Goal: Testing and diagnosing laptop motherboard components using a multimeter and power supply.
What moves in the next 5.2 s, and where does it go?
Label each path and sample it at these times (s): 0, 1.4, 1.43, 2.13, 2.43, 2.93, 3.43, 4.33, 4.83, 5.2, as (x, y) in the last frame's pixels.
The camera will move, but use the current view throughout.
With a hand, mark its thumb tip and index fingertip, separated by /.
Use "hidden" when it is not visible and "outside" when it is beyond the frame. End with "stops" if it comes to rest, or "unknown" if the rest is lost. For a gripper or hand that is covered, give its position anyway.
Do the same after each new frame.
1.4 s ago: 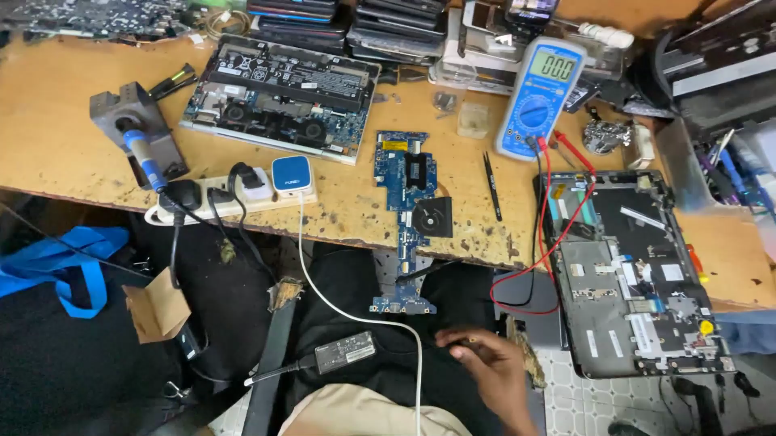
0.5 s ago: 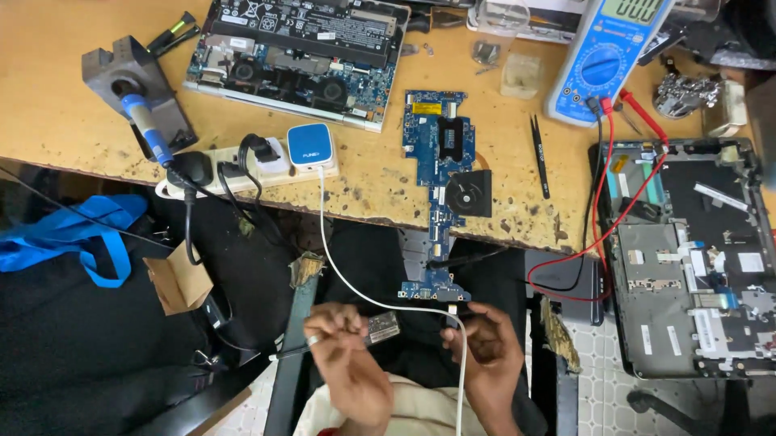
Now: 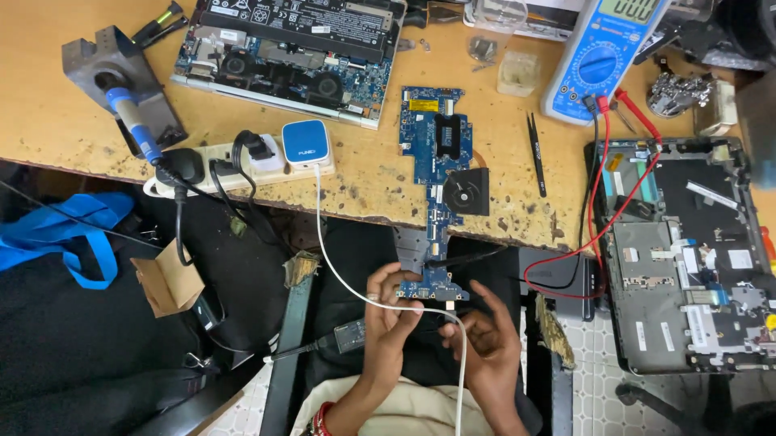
red multimeter probe: (638, 114) (638, 114) (638, 114) (638, 114) (638, 114) (638, 114) (639, 117) (615, 54) (679, 127) (622, 107)
left hand: (418, 304)/(401, 267) (418, 292)/(420, 283) (419, 292)/(421, 283) (416, 296)/(416, 277) (389, 287)/(395, 260) (399, 234)/(409, 228) (416, 196)/(414, 204) (410, 181)/(413, 192) (414, 179)/(416, 194) (412, 178)/(414, 187)
right hand: (448, 321)/(474, 282) (448, 313)/(460, 287) (448, 313)/(460, 287) (453, 314)/(465, 284) (567, 305)/(578, 290) (661, 128)/(659, 106) (665, 129)/(661, 103) (609, 107)/(578, 85) (633, 164)/(672, 140) (586, 121)/(557, 109)

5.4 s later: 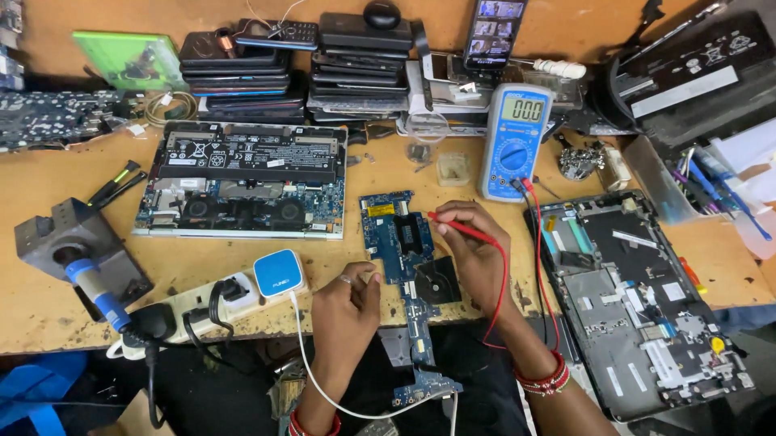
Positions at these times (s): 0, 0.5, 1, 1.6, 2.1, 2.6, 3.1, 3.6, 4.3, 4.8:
red multimeter probe: (458, 226) (395, 213) (386, 201) (384, 200) (406, 197) (409, 200) (397, 202) (389, 200) (398, 201) (403, 204)
left hand: (379, 277)/(377, 269) (378, 273)/(365, 251) stops
right hand: (436, 226)/(436, 219) (391, 231)/(389, 230) stops

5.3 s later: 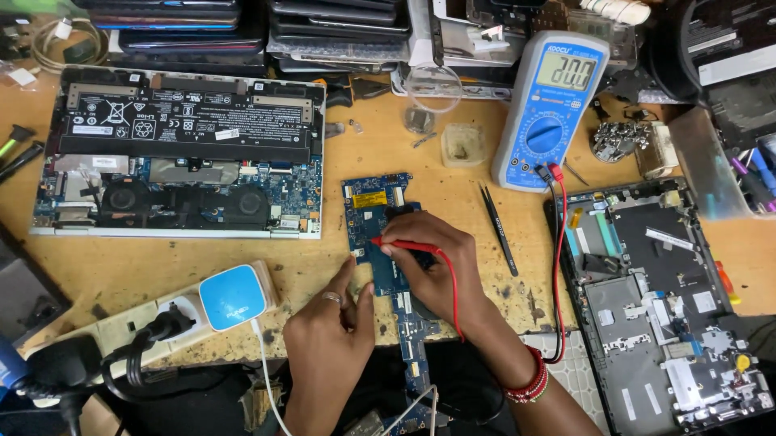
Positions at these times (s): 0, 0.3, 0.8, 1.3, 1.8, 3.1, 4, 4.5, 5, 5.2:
red multimeter probe: (407, 245) (407, 244) (407, 245) (400, 246) (402, 229) (405, 212) (393, 211) (394, 210) (401, 209) (395, 211)
right hand: (379, 247)/(380, 240) (380, 247)/(381, 243) (380, 247)/(379, 243) (377, 248)/(377, 242) (377, 232)/(371, 232) (374, 222)/(371, 225) stops

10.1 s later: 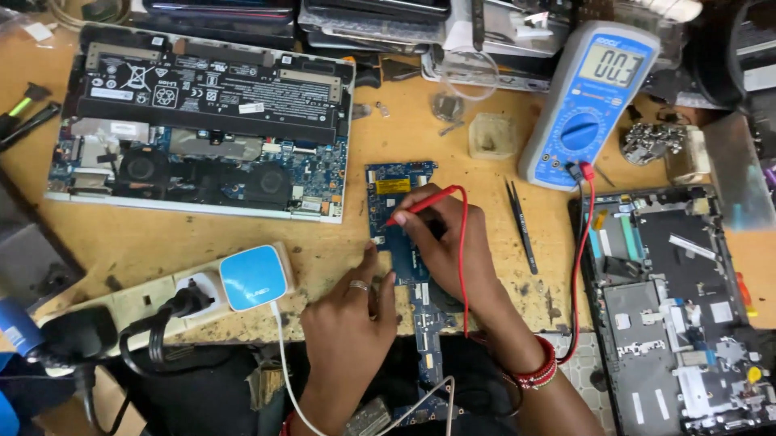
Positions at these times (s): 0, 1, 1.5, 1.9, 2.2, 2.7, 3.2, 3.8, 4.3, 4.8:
red multimeter probe: (422, 203) (595, 295) outside outside outside outside outside outside outside outside
black multimeter probe: hidden (455, 395) (455, 395) (455, 395) (455, 395) (455, 395) (467, 398) outside outside (498, 423)
left hand: (390, 276)/(373, 246) (387, 285)/(371, 258) (391, 290)/(375, 259) (394, 312)/(386, 280) (403, 333)/(404, 306) (431, 373)/(434, 354) (428, 385)/(433, 364) (389, 428)/(391, 391) (402, 431)/(396, 406) (400, 425)/(399, 397)
right hand: (394, 212)/(393, 215) (582, 297)/(581, 290) outside/(626, 430) outside outside/(489, 415) (488, 434)/(486, 398) (478, 425)/(472, 433) outside outside outside/(482, 423)

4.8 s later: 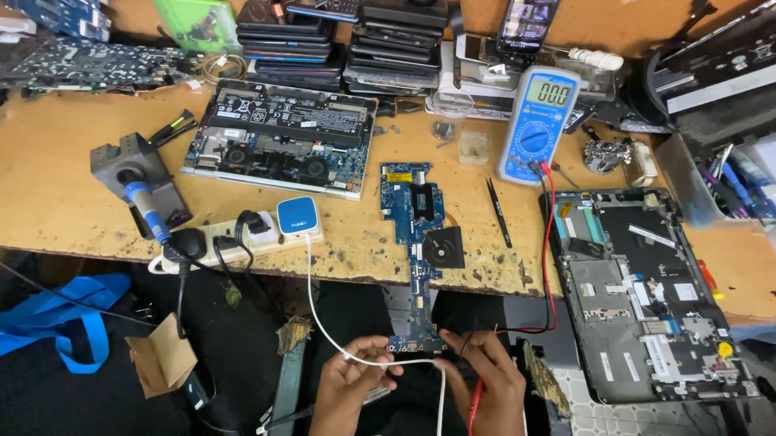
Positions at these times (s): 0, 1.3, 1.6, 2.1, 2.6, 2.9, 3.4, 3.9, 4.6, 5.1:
blue laptop motherboard with fan: (417, 242) (447, 237) (460, 235) (489, 227) (489, 226) (470, 231) (443, 246) (438, 249) (437, 258) (437, 258)
red multimeter probe: (477, 397) (499, 402) (517, 406) (537, 402) (544, 405) (542, 409) (518, 395) (503, 385) (577, 412) (529, 377)
black multimeter probe: (463, 349) (490, 359) (512, 360) (534, 361) (541, 367) (527, 350) (505, 345) (488, 341) (541, 388) (499, 345)
left hand: (388, 356)/(391, 341) (460, 392)/(465, 364) (492, 406)/(503, 345) (483, 326)/(477, 292) (505, 315)/(499, 290) (498, 321)/(492, 300) (465, 323)/(455, 298) (420, 242)/(419, 244) (437, 196)/(413, 220) (434, 199)/(413, 218)
right hand: (435, 360)/(446, 335) (474, 354)/(482, 340) (499, 351)/(503, 323) (521, 345)/(524, 330) (526, 350)/(529, 331) (521, 353)/(520, 340) (491, 350)/(490, 335) (477, 349)/(471, 344) (572, 360)/(534, 366) (497, 336)/(488, 337)

